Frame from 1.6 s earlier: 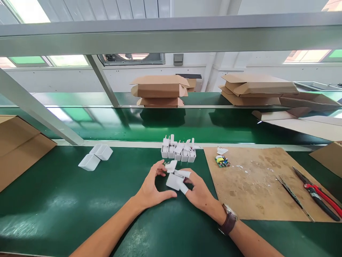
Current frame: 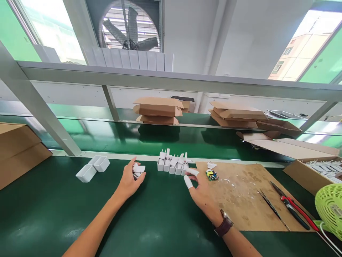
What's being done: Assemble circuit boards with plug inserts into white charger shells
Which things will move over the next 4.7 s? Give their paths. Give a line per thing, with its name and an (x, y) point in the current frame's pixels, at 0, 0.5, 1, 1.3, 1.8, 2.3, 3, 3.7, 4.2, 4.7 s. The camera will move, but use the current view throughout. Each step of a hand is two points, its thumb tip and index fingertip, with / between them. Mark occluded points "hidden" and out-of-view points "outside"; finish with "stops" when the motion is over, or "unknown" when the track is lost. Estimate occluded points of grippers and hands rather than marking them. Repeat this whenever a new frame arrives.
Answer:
white charger with plug insert: (138, 171) (134, 173) (134, 173) (134, 173) (140, 169) (185, 163) (187, 166) (190, 168) stops
row of white chargers: (173, 166) (173, 165) (169, 144) (146, 143) stops
circuit board with plug insert: (212, 175) (212, 175) (212, 175) (212, 175) (217, 174) (219, 174) (212, 179) (180, 195) (176, 193) (185, 198)
white charger shell: (102, 163) (102, 163) (102, 163) (102, 163) (102, 163) (102, 163) (102, 163) (102, 163) (126, 166) (157, 182)
left hand: (143, 171)/(137, 159) (165, 173)/(158, 158) (165, 155)/(157, 142) (165, 156)/(161, 142) (149, 170)/(139, 157) (192, 170)/(182, 153) (189, 172)/(182, 157) (133, 170)/(132, 163) (134, 167)/(128, 169) (165, 186)/(161, 188)

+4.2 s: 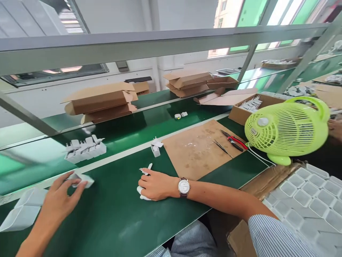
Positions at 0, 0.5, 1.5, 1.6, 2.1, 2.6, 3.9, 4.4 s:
circuit board with plug insert: (144, 178) (153, 179) (152, 183) (154, 182) (154, 183) (152, 182) hidden (154, 181)
white charger shell: (82, 181) (129, 177) (129, 179) (130, 178) (132, 177) (135, 174) (142, 172) (142, 171)
circuit board with plug insert: (178, 116) (178, 116) (178, 116) (178, 116) (178, 116) (178, 116) (141, 127) (181, 149)
left hand: (86, 179)/(81, 184) (133, 178)/(130, 182) (135, 179)/(131, 182) (135, 178)/(131, 183) (135, 180)/(131, 171) (136, 180)/(130, 161) (142, 186)/(138, 160) (141, 178)/(137, 163)
right hand: (142, 193)/(147, 190) (149, 190)/(146, 173) (148, 193)/(149, 178) (150, 193)/(151, 174) (162, 186)/(150, 172) (157, 188)/(147, 169) (141, 127)/(138, 128) (181, 146)/(179, 146)

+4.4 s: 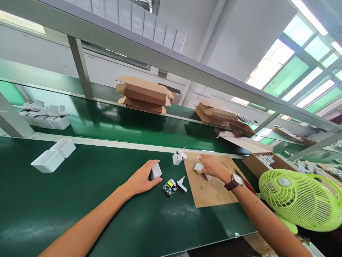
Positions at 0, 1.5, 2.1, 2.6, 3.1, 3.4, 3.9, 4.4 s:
circuit board with plug insert: (170, 188) (167, 173) stops
right hand: (202, 167)/(199, 166) (175, 179)/(173, 169) (175, 181)/(171, 171) stops

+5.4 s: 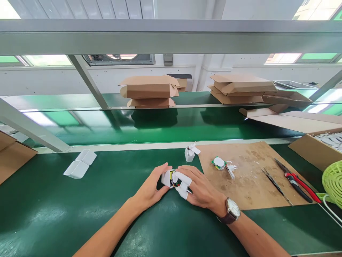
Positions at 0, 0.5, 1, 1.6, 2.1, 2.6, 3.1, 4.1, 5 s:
circuit board with plug insert: (173, 178) (172, 179) (162, 177) (168, 173) (166, 173) (166, 173) (166, 174) hidden hidden
white charger shell: (167, 178) (165, 182) (157, 181) (171, 173) (171, 174) (170, 174) (169, 175) (167, 177) (170, 175)
left hand: (167, 184)/(167, 164) (170, 186)/(171, 164) (167, 184)/(161, 157) (170, 192)/(155, 158) (162, 176)/(162, 174) (162, 176)/(160, 176) (168, 182)/(156, 159) (167, 182)/(160, 165) (168, 180)/(159, 164)
right hand: (183, 184)/(176, 175) (184, 177)/(174, 171) (174, 181)/(161, 176) (178, 178)/(169, 175) (174, 179)/(168, 175) (173, 179)/(168, 173) (177, 180)/(168, 177) (171, 173)/(166, 173) (173, 173)/(168, 169)

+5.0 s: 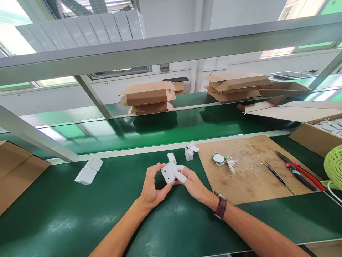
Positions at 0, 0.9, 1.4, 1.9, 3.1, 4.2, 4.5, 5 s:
white charger shell: (169, 173) (183, 152) stops
circuit board with plug insert: (219, 159) (219, 159) (219, 159) (219, 159) (218, 159) (178, 177) (177, 173) (173, 176)
white charger shell: (85, 176) (85, 176) (99, 173) (111, 170) (148, 168) (167, 172) (170, 175) (169, 176)
white charger shell: (94, 164) (94, 164) (94, 164) (94, 164) (118, 164) (115, 166) stops
left hand: (170, 179)/(160, 164) (184, 160)/(180, 147) (110, 165)/(101, 157) (113, 165)/(112, 164) (122, 161)/(116, 156) (171, 182)/(166, 159) (169, 182)/(165, 160) (168, 180)/(167, 164)
right hand: (174, 172)/(169, 168) (192, 160)/(192, 147) (177, 186)/(164, 181) (171, 189)/(165, 183) (222, 166)/(217, 164) (187, 179)/(180, 173) (182, 177)/(179, 165) (182, 181)/(175, 170)

